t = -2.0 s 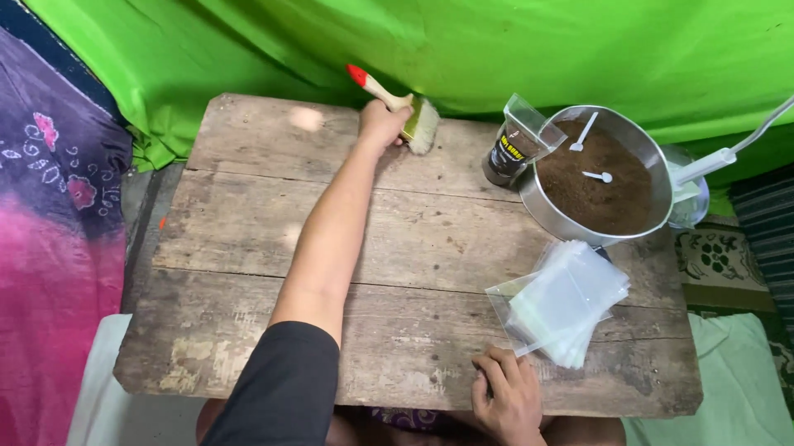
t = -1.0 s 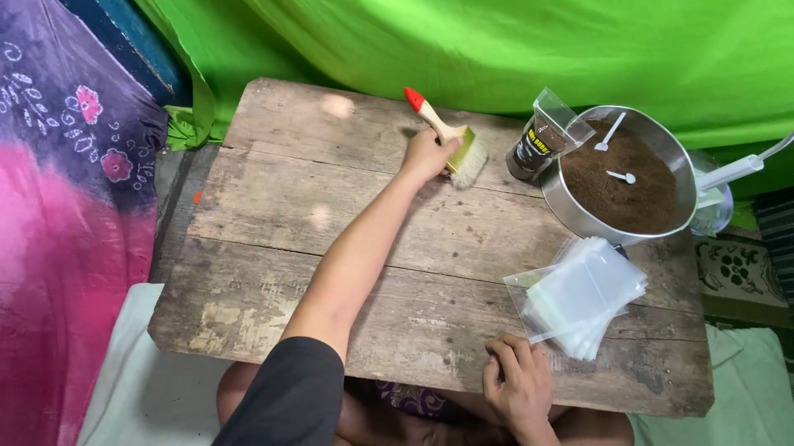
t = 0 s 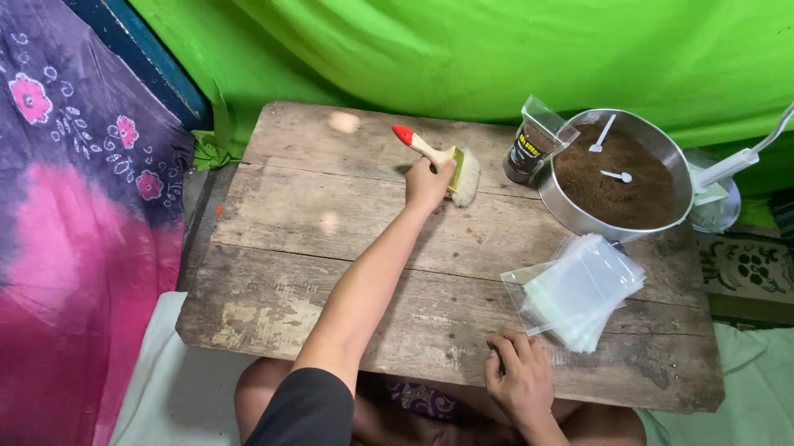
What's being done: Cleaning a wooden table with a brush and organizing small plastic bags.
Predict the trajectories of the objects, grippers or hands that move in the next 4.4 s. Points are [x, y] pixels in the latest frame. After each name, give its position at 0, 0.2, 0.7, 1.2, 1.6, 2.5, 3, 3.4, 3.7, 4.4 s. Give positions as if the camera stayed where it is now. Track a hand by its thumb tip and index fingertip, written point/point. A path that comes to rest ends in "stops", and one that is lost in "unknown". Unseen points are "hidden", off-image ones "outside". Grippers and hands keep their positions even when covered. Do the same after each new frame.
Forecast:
paintbrush with red-tipped wooden handle: [447, 164] [400, 153] [187, 144] [433, 176] [256, 171] [429, 171] [252, 183] [342, 172] [434, 196] [302, 212]
left hand: [450, 166]/[444, 166] [405, 155]/[398, 153] [195, 147]/[186, 151] [438, 178]/[429, 181] [270, 172]/[258, 177] [437, 175]/[423, 173] [259, 182]/[251, 188] [346, 172]/[337, 176] [438, 199]/[430, 202] [309, 218]/[301, 227]
right hand: [496, 354]/[491, 336] [495, 352]/[492, 335] [498, 348]/[495, 332] [488, 351]/[486, 327] [450, 287]/[448, 260] [465, 282]/[462, 255] [486, 281]/[477, 267] [463, 285]/[464, 273] [465, 287]/[468, 271] [472, 304]/[468, 272]

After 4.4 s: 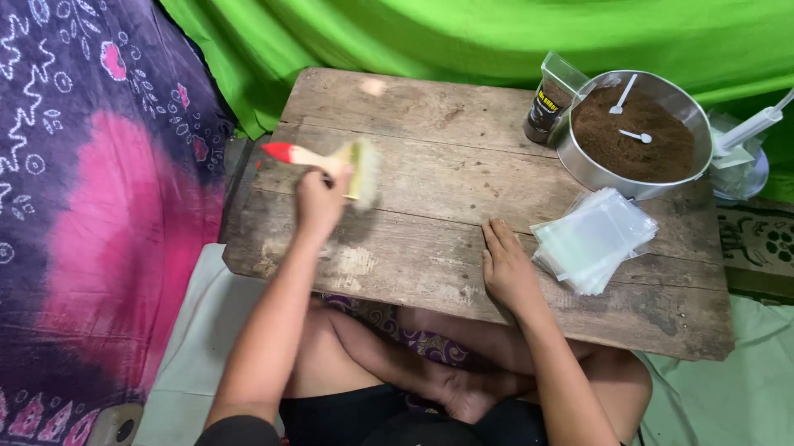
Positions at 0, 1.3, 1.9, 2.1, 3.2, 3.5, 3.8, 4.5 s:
paintbrush with red-tipped wooden handle: [339, 166] [464, 216] [150, 221] [328, 215] [408, 268] [325, 236] [109, 202] [474, 210]
left hand: [345, 170]/[337, 181] [469, 222]/[453, 222] [159, 221]/[150, 226] [335, 217]/[328, 218] [415, 269]/[401, 272] [325, 239]/[320, 241] [126, 200]/[110, 209] [336, 206]/[341, 192]
right hand: [487, 254]/[485, 226] [499, 257]/[493, 241] [495, 256]/[493, 246] [492, 255]/[492, 246] [494, 253]/[493, 242] [493, 254]/[492, 243] [492, 252]/[492, 242] [469, 215]/[471, 194]

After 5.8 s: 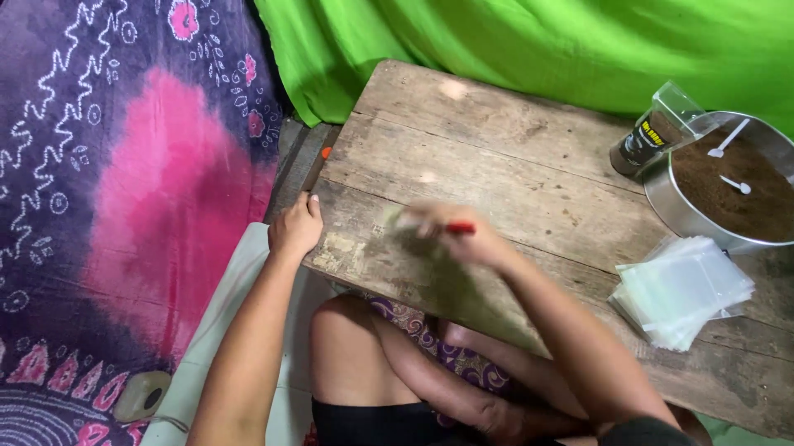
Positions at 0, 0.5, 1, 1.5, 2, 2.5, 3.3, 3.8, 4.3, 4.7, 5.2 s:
paintbrush with red-tipped wooden handle: [426, 223] [419, 140] [404, 198] [552, 208] [505, 256] [459, 336] [472, 251] [437, 229] [435, 216] [405, 184] [472, 348]
left hand: [315, 199]/[311, 203] [317, 199]/[312, 204] [314, 197]/[310, 203] [311, 202]/[307, 207] [313, 206]/[307, 211] [309, 204]/[303, 208] [309, 204]/[304, 207] [308, 203]/[303, 207] [306, 200]/[303, 208] [304, 200]/[305, 209] [300, 205]/[298, 206]
right hand: [424, 228]/[415, 231] [430, 148]/[415, 142] [398, 209]/[383, 190] [546, 215]/[545, 186] [510, 267]/[503, 241] [477, 347]/[439, 321] [465, 247]/[450, 256] [441, 232]/[418, 210] [434, 223]/[416, 207] [408, 186]/[393, 167] [485, 363]/[469, 337]

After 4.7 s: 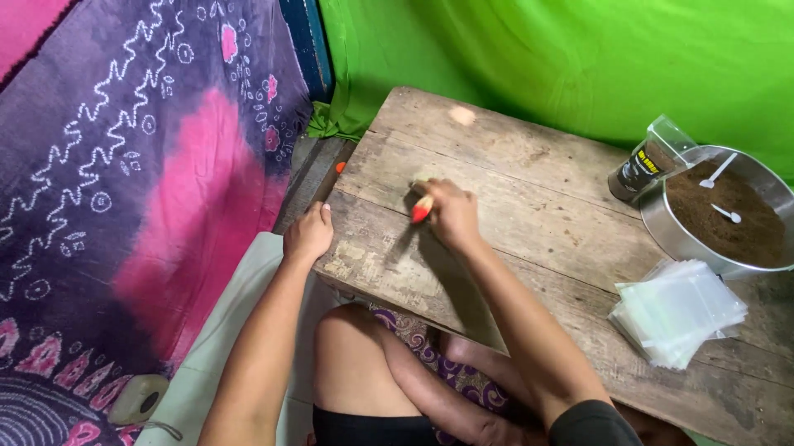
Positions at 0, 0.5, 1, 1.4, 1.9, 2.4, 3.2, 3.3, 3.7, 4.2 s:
paintbrush with red-tipped wooden handle: [423, 198] [484, 354] [783, 434] [787, 381] [787, 393] stops
thick stack of small plastic bags: [677, 312] [677, 312] [677, 312] [677, 312] [677, 312] [694, 331] [686, 325] [687, 324] [668, 322] [596, 308]
left hand: [325, 209]/[324, 217] [320, 213]/[317, 215] [315, 209]/[306, 213] [364, 234]/[352, 207] [521, 266]/[524, 258] [666, 318]/[642, 293] [661, 315]/[626, 285] [659, 316]/[630, 295] [646, 318]/[624, 291] [572, 307]/[554, 274]
right hand: [425, 201]/[413, 182] [496, 370]/[482, 344] outside/[785, 423] [784, 400]/[778, 368] [704, 382]/[709, 358] [690, 363]/[691, 359] [687, 356]/[696, 356] [684, 357]/[697, 357] [713, 368]/[695, 358] [687, 367]/[682, 360]

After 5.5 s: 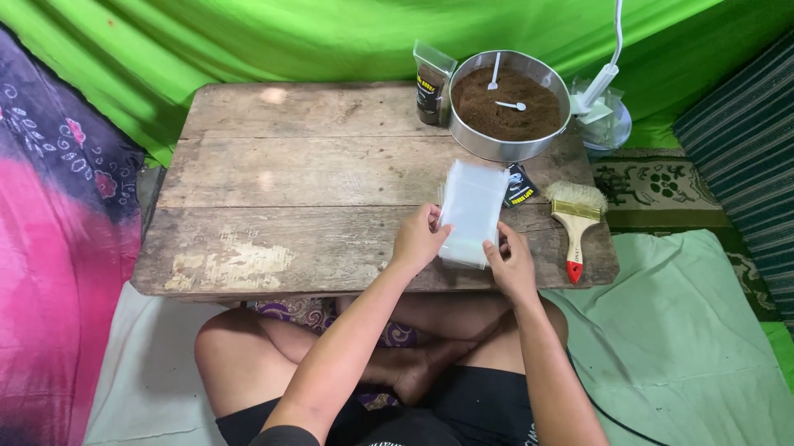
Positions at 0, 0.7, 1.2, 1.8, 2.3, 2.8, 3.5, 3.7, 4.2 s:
thin bunch of clear plastic bags: hidden hidden hidden [483, 251] [438, 282] [426, 287] [402, 325] [395, 330] [385, 333]
left hand: [450, 229]/[440, 220] [455, 228]/[442, 213] [463, 225]/[449, 201] [448, 252]/[437, 227] [332, 247]/[327, 237] [385, 302]/[370, 289] [384, 282]/[394, 265] [410, 283]/[413, 267] [399, 285]/[404, 266]
right hand: [485, 242]/[498, 226] [496, 241]/[498, 221] [496, 242]/[496, 224] [498, 264]/[493, 250] [448, 290]/[449, 285] [435, 294]/[436, 286] [425, 320]/[423, 315] [409, 331]/[408, 322] [399, 330]/[397, 325]

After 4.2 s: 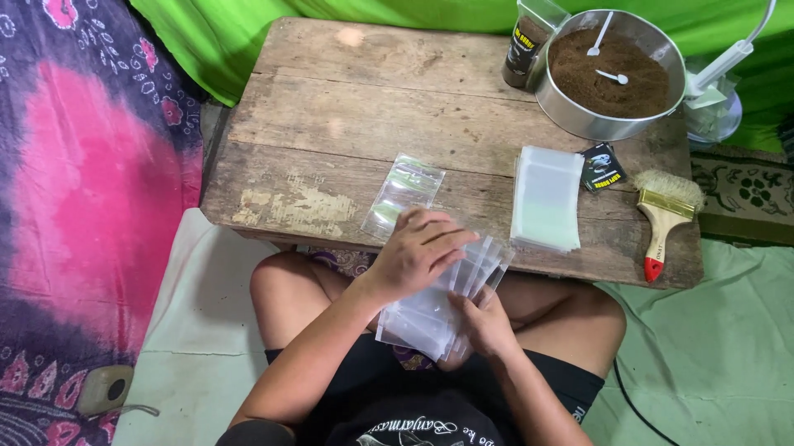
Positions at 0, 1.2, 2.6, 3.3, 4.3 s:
thin bunch of clear plastic bags: [440, 297] [472, 278] [479, 252] [489, 255] [504, 253]
small clear plastic bag: hidden [438, 228] [402, 196] hidden hidden
left hand: [471, 251]/[480, 233] [413, 204]/[412, 203] [420, 252]/[414, 245] [423, 164]/[426, 175] [357, 158]/[372, 169]
right hand: [450, 298]/[448, 292] [487, 276]/[482, 272] [486, 250]/[482, 244] [493, 258]/[493, 239] [504, 259]/[504, 233]

